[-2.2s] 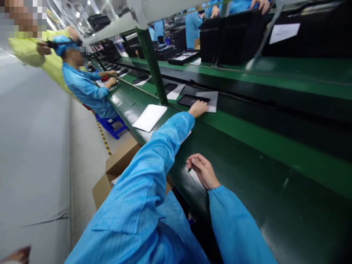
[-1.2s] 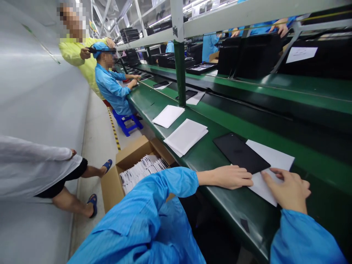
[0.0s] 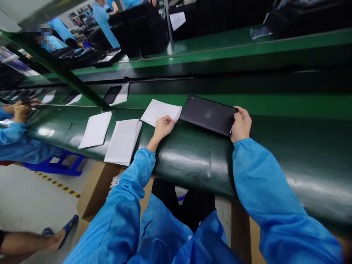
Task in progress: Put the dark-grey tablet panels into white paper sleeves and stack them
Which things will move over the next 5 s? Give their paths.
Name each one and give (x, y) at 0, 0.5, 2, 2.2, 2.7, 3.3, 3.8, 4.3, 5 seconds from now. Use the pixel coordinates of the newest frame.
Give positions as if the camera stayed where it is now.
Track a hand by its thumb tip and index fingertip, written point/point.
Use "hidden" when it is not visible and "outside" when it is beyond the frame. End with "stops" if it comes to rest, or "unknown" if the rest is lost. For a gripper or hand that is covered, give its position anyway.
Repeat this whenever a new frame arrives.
dark-grey tablet panel: (209, 115) (207, 118) (200, 124) (200, 124) (197, 131) hidden hidden hidden hidden
white paper sleeve: (160, 112) (161, 115) (158, 114) (162, 111) (171, 123) (176, 123) (176, 129) (183, 133) (158, 140)
left hand: (175, 121)/(172, 125) (175, 121)/(175, 124) (173, 121)/(174, 118) (175, 122)/(176, 119) (189, 131)/(190, 132) (195, 136)/(198, 137) (202, 150)/(202, 146) (189, 163)/(186, 150) (143, 156)/(144, 153)
right hand: (232, 114)/(232, 109) (232, 113)/(229, 110) (222, 117)/(222, 112) (223, 117)/(222, 113) (203, 124)/(203, 123) (191, 137)/(198, 126) (193, 132)/(198, 126) (202, 127)/(204, 126) (184, 161)/(181, 157)

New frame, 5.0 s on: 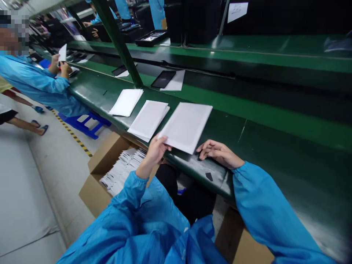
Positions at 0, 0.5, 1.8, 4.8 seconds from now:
white paper sleeve: (185, 127) (146, 118) hidden (147, 119)
dark-grey tablet panel: (163, 79) (163, 79) (186, 75) hidden
white paper sleeve: (175, 81) (175, 81) (197, 79) (191, 104)
left hand: (168, 137)/(167, 135) (131, 126)/(130, 124) (173, 90)/(177, 86) (202, 116)/(202, 119)
right hand: (206, 155)/(203, 150) (206, 150)/(201, 148) (211, 147)/(206, 144) unknown

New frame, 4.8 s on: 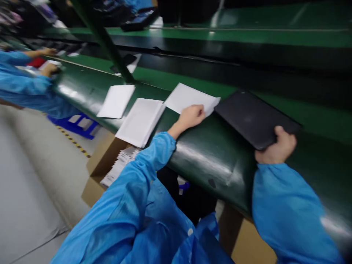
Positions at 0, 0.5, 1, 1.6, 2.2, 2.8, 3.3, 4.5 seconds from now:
dark-grey tablet panel: hidden (249, 119) (241, 125) (236, 126) hidden hidden hidden hidden
white paper sleeve: (190, 100) (192, 100) (193, 100) (215, 102) (225, 114) (222, 116) (228, 121) (229, 115)
left hand: (203, 114)/(203, 116) (208, 112)/(205, 117) (211, 112)/(208, 117) (226, 120)/(222, 122) (237, 136)/(247, 135) (237, 138)/(238, 141) (236, 154)/(239, 145) (208, 124)/(232, 122)

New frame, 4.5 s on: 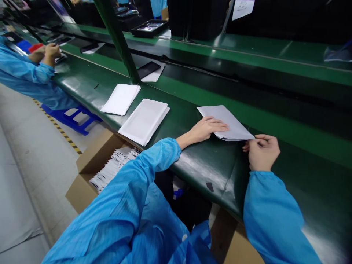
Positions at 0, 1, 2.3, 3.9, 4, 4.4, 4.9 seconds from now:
white paper sleeve: (225, 123) (225, 119) (140, 120) (146, 119) stops
dark-grey tablet panel: (147, 70) (147, 70) (147, 70) (171, 67) (175, 66) (199, 68) (273, 130)
white paper sleeve: (155, 75) (155, 75) (155, 75) (175, 75) (178, 72) (195, 72) (273, 133)
left hand: (207, 129)/(228, 129) (209, 114)/(211, 107) (132, 129)/(129, 134) (167, 89)/(163, 79) (165, 87)/(164, 79) (179, 86)/(181, 79) (230, 145)/(247, 139)
right hand: (248, 141)/(258, 137) (241, 137)/(244, 136) (226, 142)/(226, 141) (235, 137)/(229, 139) (235, 137)/(230, 139) (234, 138)/(231, 139) (252, 129)/(243, 134)

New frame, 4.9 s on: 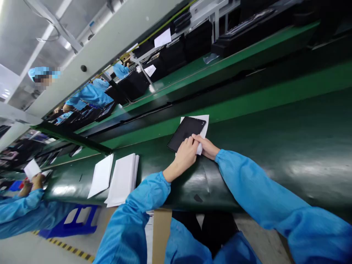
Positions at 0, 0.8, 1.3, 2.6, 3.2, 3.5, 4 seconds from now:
dark-grey tablet panel: (186, 133) (169, 145) (181, 134) (187, 132) (187, 133) (188, 133) (186, 136)
white paper sleeve: (201, 128) (188, 140) (190, 151) (156, 137) (151, 146) stops
left hand: (193, 151)/(199, 139) (161, 161)/(162, 162) (183, 151)/(185, 149) (166, 147)/(167, 148) (168, 148)/(169, 150) (167, 148)/(168, 149) (162, 144)/(163, 145)
right hand: (189, 134)/(192, 139) (189, 143)/(192, 132) (185, 143)/(184, 143) (201, 136)/(204, 135) (201, 137)/(204, 136) (201, 137)/(205, 135) (198, 139)/(200, 137)

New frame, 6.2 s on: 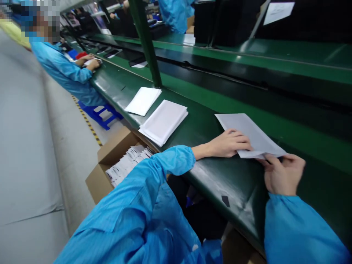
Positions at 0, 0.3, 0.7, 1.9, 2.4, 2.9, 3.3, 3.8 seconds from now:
white paper sleeve: (249, 136) (247, 133) (246, 130) (164, 120) (163, 121) (186, 124) (208, 135) (215, 144)
stack of white sleeved panels: (164, 124) (164, 124) (164, 124) (164, 124) (164, 124) (186, 126) (206, 139) (209, 147)
left hand: (236, 146)/(250, 150) (231, 141)/(241, 145) (225, 139)/(242, 137) (147, 133)/(152, 133) (145, 127)/(146, 119) (176, 131)/(172, 121) (199, 136)/(196, 128) (202, 171)/(200, 141)
right hand: (261, 153)/(287, 156) (261, 149)/(269, 152) unknown

